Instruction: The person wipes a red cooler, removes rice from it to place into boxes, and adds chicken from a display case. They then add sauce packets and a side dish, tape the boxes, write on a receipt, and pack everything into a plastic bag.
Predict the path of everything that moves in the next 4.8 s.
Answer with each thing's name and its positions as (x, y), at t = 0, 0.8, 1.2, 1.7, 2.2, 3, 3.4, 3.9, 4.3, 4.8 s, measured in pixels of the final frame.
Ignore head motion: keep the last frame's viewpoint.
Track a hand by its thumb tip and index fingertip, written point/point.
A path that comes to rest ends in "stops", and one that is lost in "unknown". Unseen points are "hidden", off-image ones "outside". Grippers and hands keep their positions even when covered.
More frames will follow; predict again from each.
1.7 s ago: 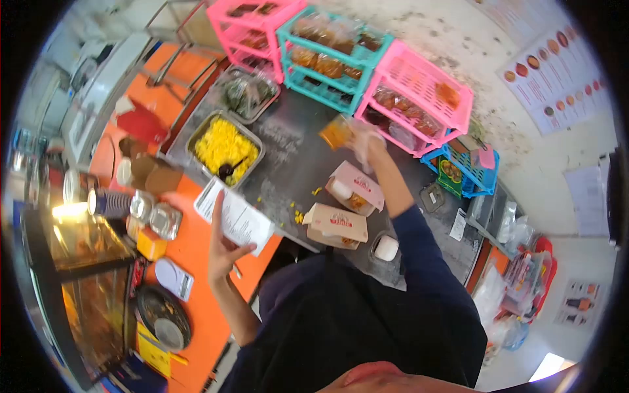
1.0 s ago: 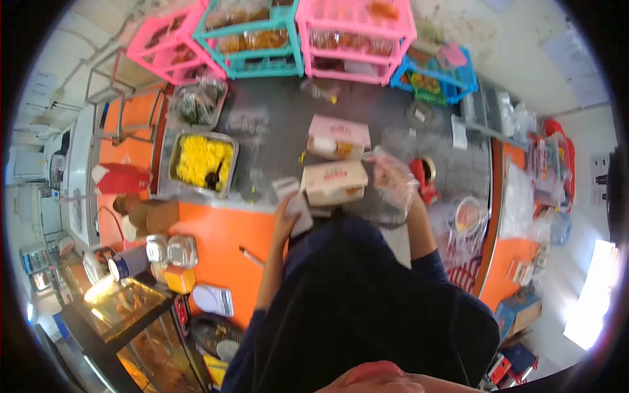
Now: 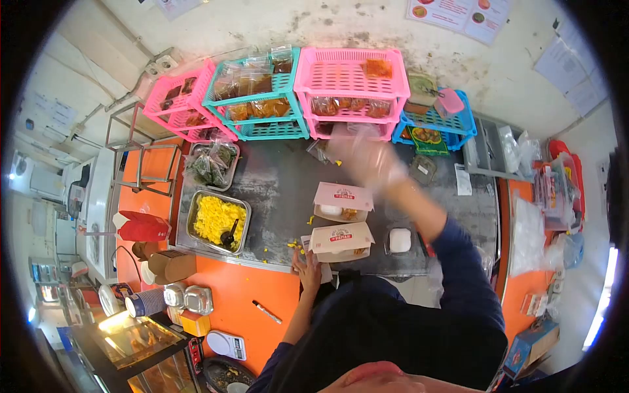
orange sauce packet: (377, 69) (400, 95) (393, 179) (361, 263) (338, 241) stops
left hand: (317, 260)/(310, 248) (312, 259)/(314, 247) (314, 248)/(311, 230) (310, 252)/(311, 233) (352, 312)/(332, 299) (275, 316)/(270, 312) (276, 323)/(272, 321) (280, 306)/(273, 304) (368, 297)/(370, 294) (385, 246)/(382, 241)
right hand: (357, 170)/(353, 158) (420, 86)/(409, 83) (426, 169)/(406, 163) (359, 266)/(353, 248) (361, 263)/(360, 246) (363, 147)/(362, 143) (357, 137)/(361, 133) (423, 203)/(428, 197) (414, 195)/(420, 177) (418, 265)/(422, 252)

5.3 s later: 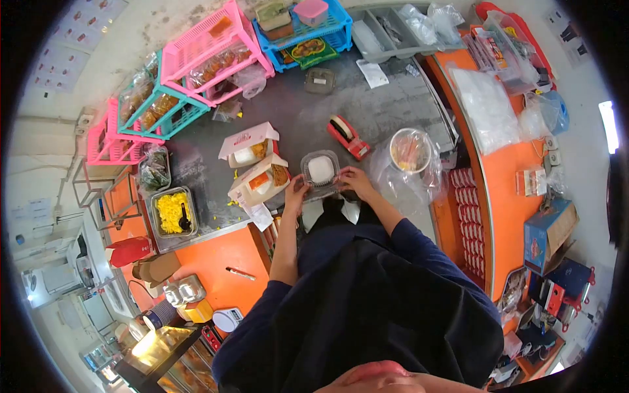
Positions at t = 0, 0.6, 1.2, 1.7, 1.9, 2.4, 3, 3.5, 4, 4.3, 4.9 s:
clear clamshell container of rice: (320, 169) (322, 179) (285, 201) (271, 195) (261, 187) (267, 178) (390, 191) (457, 174) (447, 149) (443, 149) (441, 141)
red tape dispenser: (348, 137) (348, 137) (343, 134) (336, 146) stops
clear plastic bag with a round food tub: (407, 161) (407, 161) (407, 161) (407, 161) (407, 161) (407, 161) (407, 161) (404, 155) (426, 153) (422, 147) (430, 146)
left hand: (309, 182)/(304, 172) (308, 185)/(306, 174) (274, 203)/(279, 193) (265, 196)/(264, 182) (261, 187)/(256, 172) (274, 182)/(257, 162) (382, 201)/(371, 166) (402, 181)/(392, 174) (414, 168)/(397, 142) (424, 134)/(411, 105) (429, 135)/(417, 106)
right hand: (339, 175)/(340, 171) (335, 188)/(338, 183) (349, 142)/(359, 136) (339, 170)/(337, 171) (322, 180)/(321, 186) (331, 180)/(335, 174) (403, 199)/(398, 161) (457, 166)/(419, 161) (431, 137)/(425, 136) (428, 138)/(444, 116) (468, 157)/(469, 143)

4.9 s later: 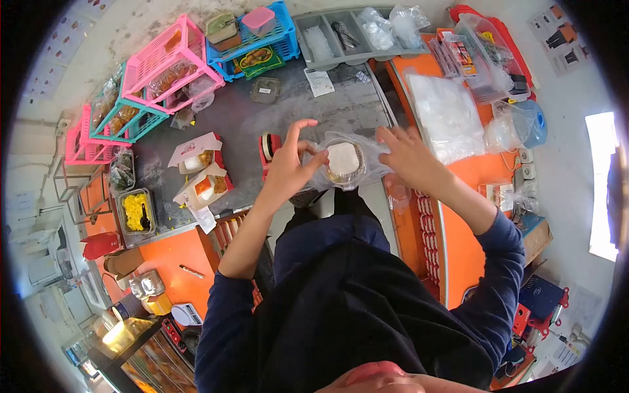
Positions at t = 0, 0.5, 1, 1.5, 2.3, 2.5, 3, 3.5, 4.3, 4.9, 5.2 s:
clear plastic bag with a round food tub: (345, 162) (343, 156) (339, 154) (342, 160) (360, 130) (369, 105) (356, 97) stops
left hand: (324, 154)/(314, 123) (332, 176)/(310, 135) (337, 157)/(335, 150) (357, 155)/(354, 135) (357, 117)/(361, 101) (371, 96)/(376, 92) (365, 92)/(365, 87) (357, 98)/(358, 89) (357, 92)/(350, 89) (352, 99)/(350, 95) (349, 98)/(350, 94)
right hand: (385, 176)/(390, 159) (361, 165)/(373, 122) (339, 146)/(347, 135) (337, 158)/(333, 143) (332, 111)/(330, 118) (381, 81)/(369, 82) (322, 44)/(320, 45) (326, 43)/(324, 43) (356, 100)/(365, 91) (357, 81)/(366, 69) (362, 86)/(370, 74)

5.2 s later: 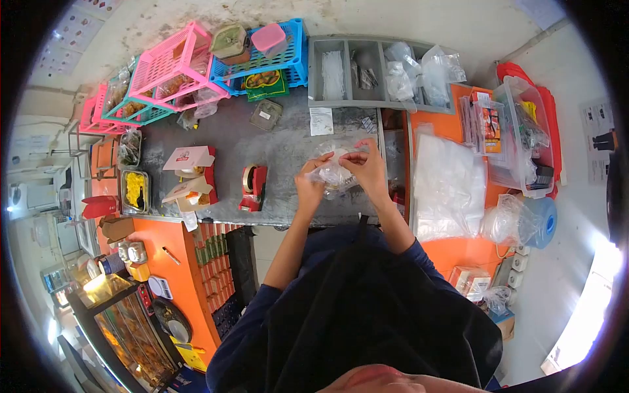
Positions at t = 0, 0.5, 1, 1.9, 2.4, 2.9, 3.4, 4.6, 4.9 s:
short paper receipt: (321, 122) (321, 122) (321, 122) (315, 128) (233, 243) (203, 272) (206, 274) (294, 218) (366, 151)
left hand: (326, 167)/(328, 162) (326, 170)/(328, 164) (336, 159)/(332, 158) (312, 127)/(298, 115) (240, 246)/(224, 230) (202, 266)/(192, 255) (203, 268)/(194, 254) (269, 207)/(261, 191) (348, 121)/(347, 101)
right hand: (343, 157)/(357, 144) (342, 157)/(356, 143) (350, 152)/(338, 129) (397, 182)/(398, 171) (249, 207)/(250, 204) (234, 222)/(235, 219) (241, 206)/(249, 196) (323, 243)/(324, 248) (362, 192)/(354, 203)

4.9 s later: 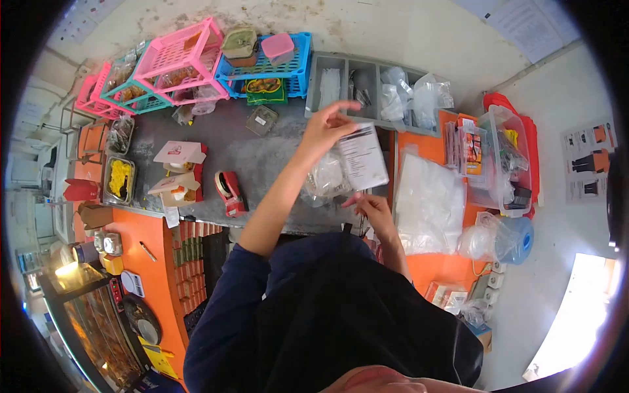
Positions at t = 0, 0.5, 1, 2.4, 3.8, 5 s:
long paper receipt: (171, 214) (171, 214) (171, 214) (171, 214) (170, 206) (234, 173)
clear plastic bag with a round food tub: (326, 177) (326, 177) (326, 177) (448, 292) hidden (438, 287)
short paper receipt: (363, 157) (339, 170) (339, 170) hidden hidden hidden
white marker with black cap: (147, 251) (147, 251) (147, 251) hidden (147, 251) (258, 194)
left hand: (349, 129)/(350, 111) (331, 144)/(330, 136) (278, 152)/(275, 150) (317, 184)/(323, 183) (168, 216)/(164, 216) (234, 195)/(226, 169)
right hand: (353, 197)/(344, 207) (330, 194)/(326, 204) (368, 175)/(375, 164) (482, 286)/(491, 299) (133, 250)/(131, 248) (238, 173)/(238, 173)

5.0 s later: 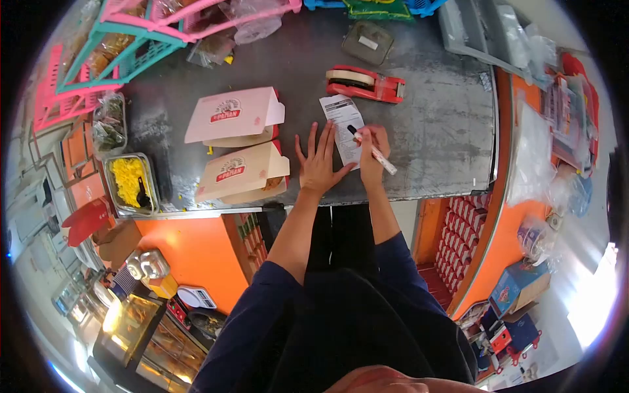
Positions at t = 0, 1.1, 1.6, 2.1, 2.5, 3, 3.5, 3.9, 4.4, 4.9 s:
beige printed meal box: (243, 173) (243, 173) (243, 173) (243, 173) (243, 173) (243, 173) (243, 173) (243, 173) (243, 173) (251, 184)
long paper receipt: (344, 128) (358, 130) stops
white marker with black cap: (372, 149) (361, 151) (367, 158) (383, 161) (370, 165) (375, 169) (370, 175) (378, 170) (361, 143) (361, 143)
left hand: (352, 162)/(333, 124) (341, 155)/(328, 128) (341, 155)/(328, 127) (342, 155)/(333, 126) (342, 155)/(349, 132) unknown
right hand: (365, 130)/(361, 129) (354, 131)/(356, 131) (362, 138)/(361, 139) (375, 143)/(375, 143) (365, 145)/(365, 146) (371, 148)/(369, 149) (367, 154)/(365, 154) (375, 151)/(376, 148) (322, 173)/(315, 143) (277, 181)/(266, 163)

